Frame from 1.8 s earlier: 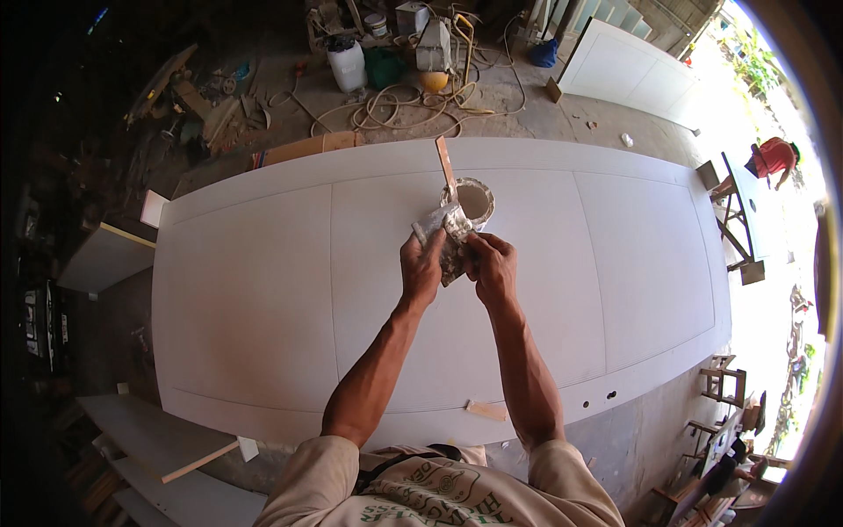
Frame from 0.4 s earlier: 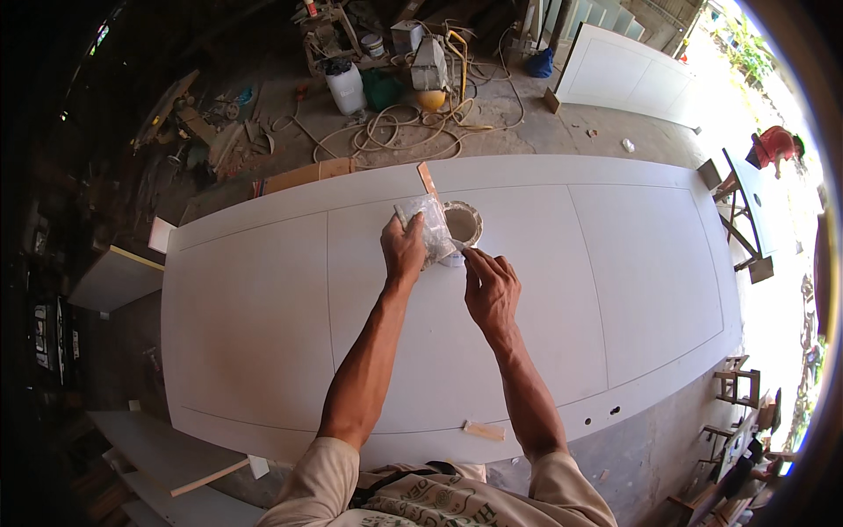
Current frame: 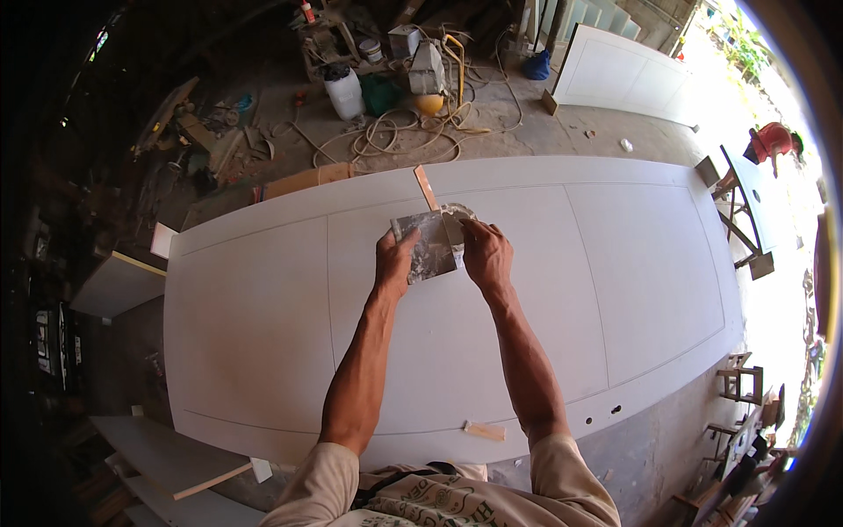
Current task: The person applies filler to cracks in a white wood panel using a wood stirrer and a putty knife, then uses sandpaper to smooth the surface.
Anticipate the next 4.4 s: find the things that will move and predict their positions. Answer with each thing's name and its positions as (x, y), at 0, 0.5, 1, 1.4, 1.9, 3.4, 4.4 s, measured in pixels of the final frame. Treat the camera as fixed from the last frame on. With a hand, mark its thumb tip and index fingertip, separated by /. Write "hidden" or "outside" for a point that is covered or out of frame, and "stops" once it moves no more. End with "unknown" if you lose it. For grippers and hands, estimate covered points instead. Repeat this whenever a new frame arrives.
wide square metal scraper: (427, 246) (420, 250) (410, 268) (425, 318) (435, 457) (532, 484) (420, 429)
small metal putty knife: (453, 228) (455, 226) (456, 224) (473, 316) hidden (540, 509) (567, 447)
left hand: (418, 227)/(423, 223) (416, 238)/(430, 247) (399, 253)/(401, 252) (425, 318)/(426, 311) (438, 456)/(451, 435) (544, 475)/(547, 467) (419, 388)/(427, 405)
right hand: (468, 229)/(465, 222) (441, 264)/(439, 247) (469, 234)/(467, 228) (475, 330)/(477, 323) (465, 432)/(464, 400) (551, 511)/(527, 507) (566, 446)/(562, 447)

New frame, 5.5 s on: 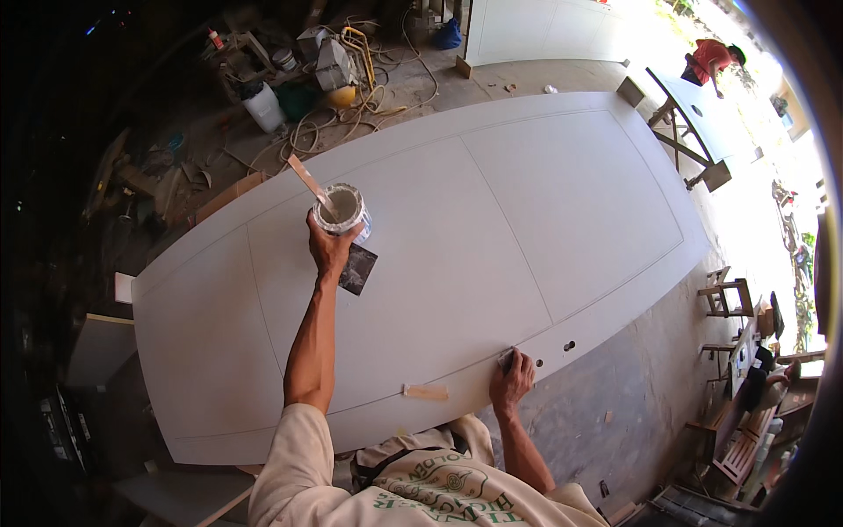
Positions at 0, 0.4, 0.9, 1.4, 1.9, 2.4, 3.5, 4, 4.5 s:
wide square metal scraper: (356, 269) (360, 362) (359, 383) (326, 449) (346, 450) (345, 439) (346, 459) (332, 446) (310, 461)
small metal putty knife: (506, 357) (507, 356) (453, 362) (503, 200) (512, 224) (563, 344) (546, 299) (603, 303) (450, 378)
white and blue filler can: (342, 213) (353, 301) (359, 322) stops
long wooden stirrer: (311, 183) (318, 274) (327, 300) stops
left hand: (361, 223)/(317, 204) (373, 322)/(333, 287) (381, 349)/(332, 305) (312, 410)/(287, 398) (318, 411)/(297, 406) (320, 395)/(300, 388) (315, 422)/(296, 415) (310, 404)/(296, 396) (284, 423)/(279, 417)
right hand: (504, 364)/(515, 348) (505, 362)/(512, 344) (451, 368)/(454, 360) (508, 201)/(500, 198) (522, 222)/(512, 225) (572, 342)/(562, 342) (556, 303)/(548, 302) (605, 308)/(602, 301) (451, 385)/(447, 375)

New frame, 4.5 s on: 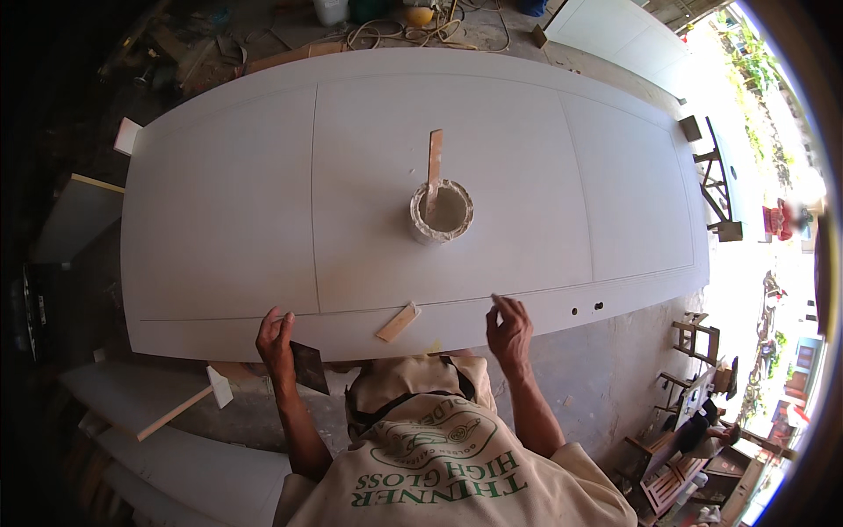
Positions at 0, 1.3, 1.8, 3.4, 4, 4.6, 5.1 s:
wide square metal scraper: (308, 368) (300, 332) (307, 317) (393, 271) (363, 263) (398, 207) (400, 210)
small metal putty knife: (497, 300) (481, 291) (471, 167) (486, 204) (561, 240) (528, 281) (490, 324)
long wooden stirrer: (433, 170) (433, 170) (433, 170) (478, 219) (510, 236) (447, 248) (451, 269)
left hand: (290, 315)/(280, 307) (279, 309)/(285, 306) (295, 290)/(297, 288) (401, 268)/(412, 215) (368, 234)/(364, 218) (389, 181)/(400, 187) (392, 185)/(402, 188)
right hand: (496, 308)/(495, 296) (479, 293)/(483, 283) (438, 181)/(462, 168) (468, 210)/(464, 220) (542, 235)/(532, 234) (483, 288)/(487, 271) (477, 304)/(480, 285)

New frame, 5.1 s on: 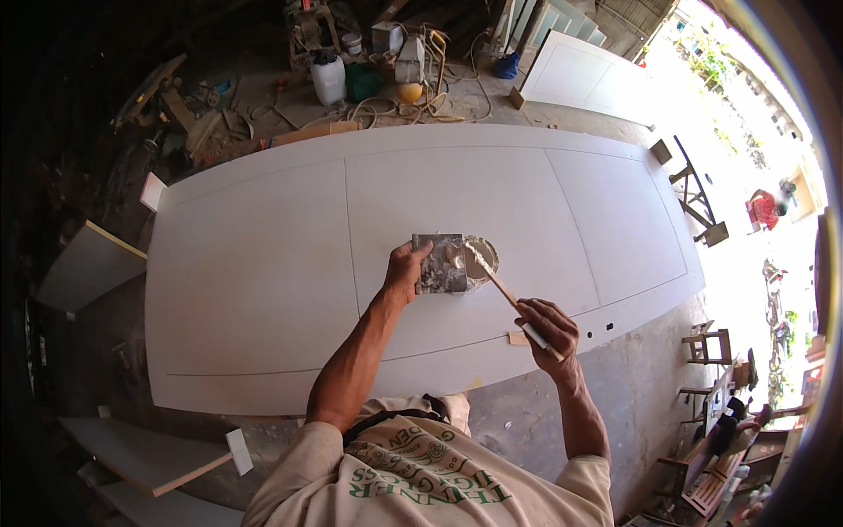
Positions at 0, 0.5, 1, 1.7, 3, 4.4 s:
wide square metal scraper: (440, 263) (425, 273) (448, 298) (428, 267) (414, 274) (363, 323)
small metal putty knife: (535, 336) (516, 274) (499, 256) (591, 273) (544, 270) (392, 322)
long wooden stirrer: (503, 291) (499, 269) (507, 262) (543, 274) (519, 280) (513, 269)
left hand: (432, 243)/(440, 245) (418, 253)/(426, 252) (448, 275)/(458, 269) (421, 248)/(428, 250) (402, 256)/(414, 258) (356, 306)/(364, 305)
right hand: (521, 323)/(523, 306) (505, 277)/(504, 271) (496, 268)/(498, 268) (572, 275)/(566, 274) (526, 278)/(529, 280) (406, 333)/(391, 322)

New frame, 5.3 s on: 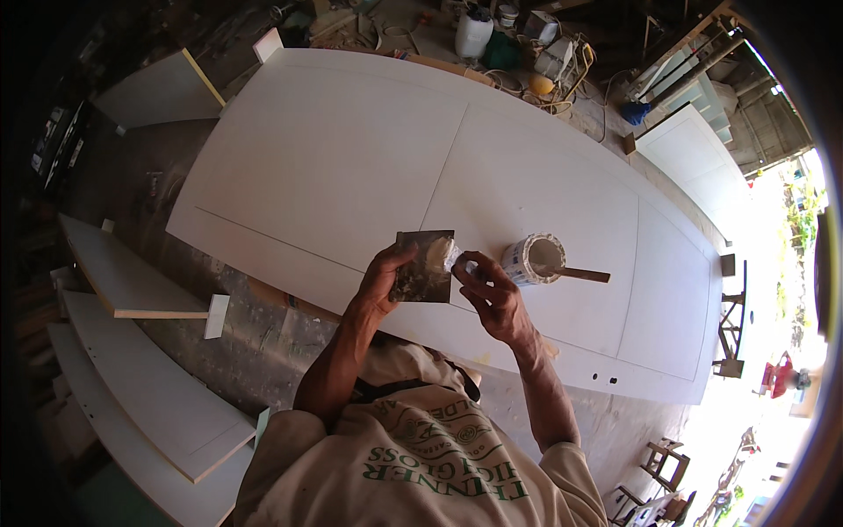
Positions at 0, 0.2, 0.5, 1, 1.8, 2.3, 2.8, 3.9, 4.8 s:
wide square metal scraper: (424, 266) (415, 259) (396, 239) (387, 199) (326, 204) (327, 207) (326, 206) (371, 187) (400, 178)
small metal putty knife: (468, 267) (459, 267) (447, 229) (419, 186) (481, 114) (485, 116) (483, 126) (444, 164) (426, 161)
left hand: (414, 242)/(430, 240) (406, 237)/(422, 234) (391, 214)/(403, 217) (383, 179)/(392, 185) (316, 190)/(327, 187) (317, 192)/(327, 191) (319, 191)/(328, 189) (362, 168)/(372, 169) (399, 162)/(406, 167)
right hand: (466, 292)/(457, 271) (470, 292)/(460, 275) (468, 252)/(452, 233) (436, 204)/(423, 183) (489, 124)/(479, 109) (494, 125)/(484, 115) (488, 129)/(487, 124) (448, 167)/(442, 162) (440, 176)/(430, 162)

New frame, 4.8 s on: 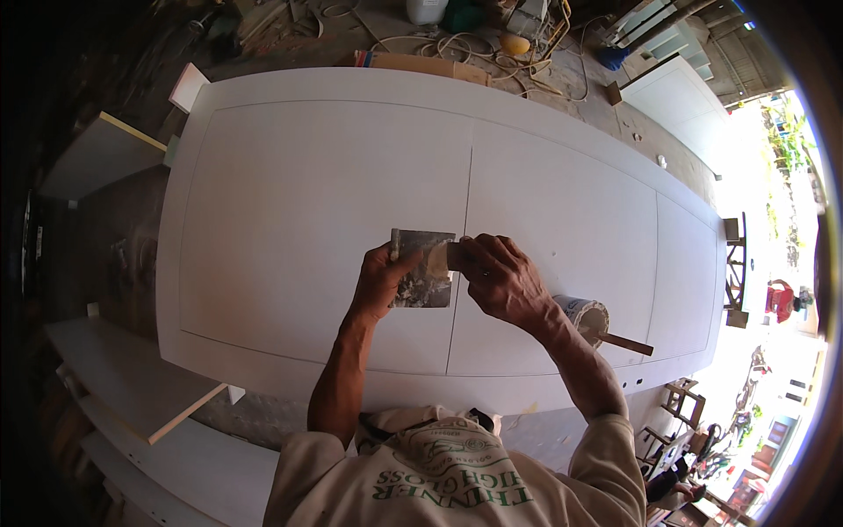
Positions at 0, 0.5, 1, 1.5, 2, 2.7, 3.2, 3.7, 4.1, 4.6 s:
wide square metal scraper: (423, 269) (367, 279) (370, 288) (371, 291) (371, 298) (373, 297) (383, 299) (391, 303) (360, 306) (361, 317)
small metal putty knife: (458, 257) (484, 157) (478, 170) (476, 201) (477, 212) (455, 192) (451, 260) (418, 311) (470, 227) (465, 249)
left hand: (418, 251)/(424, 248) (356, 266)/(360, 259) (358, 276)/(363, 268) (359, 281)/(364, 274) (361, 284)/(367, 277) (364, 285)/(369, 277) (375, 283)/(382, 278) (384, 290)/(392, 285) (350, 293)/(356, 284) (349, 304)/(354, 295)
right hand: (478, 274)/(465, 261) (494, 172)/(484, 155) (490, 183)/(478, 171) (489, 214)/(479, 203) (482, 216)/(476, 209) (462, 195)/(455, 192) (462, 267)/(455, 257) (440, 326)/(423, 317) (479, 240)/(465, 225) (476, 260)/(462, 250)

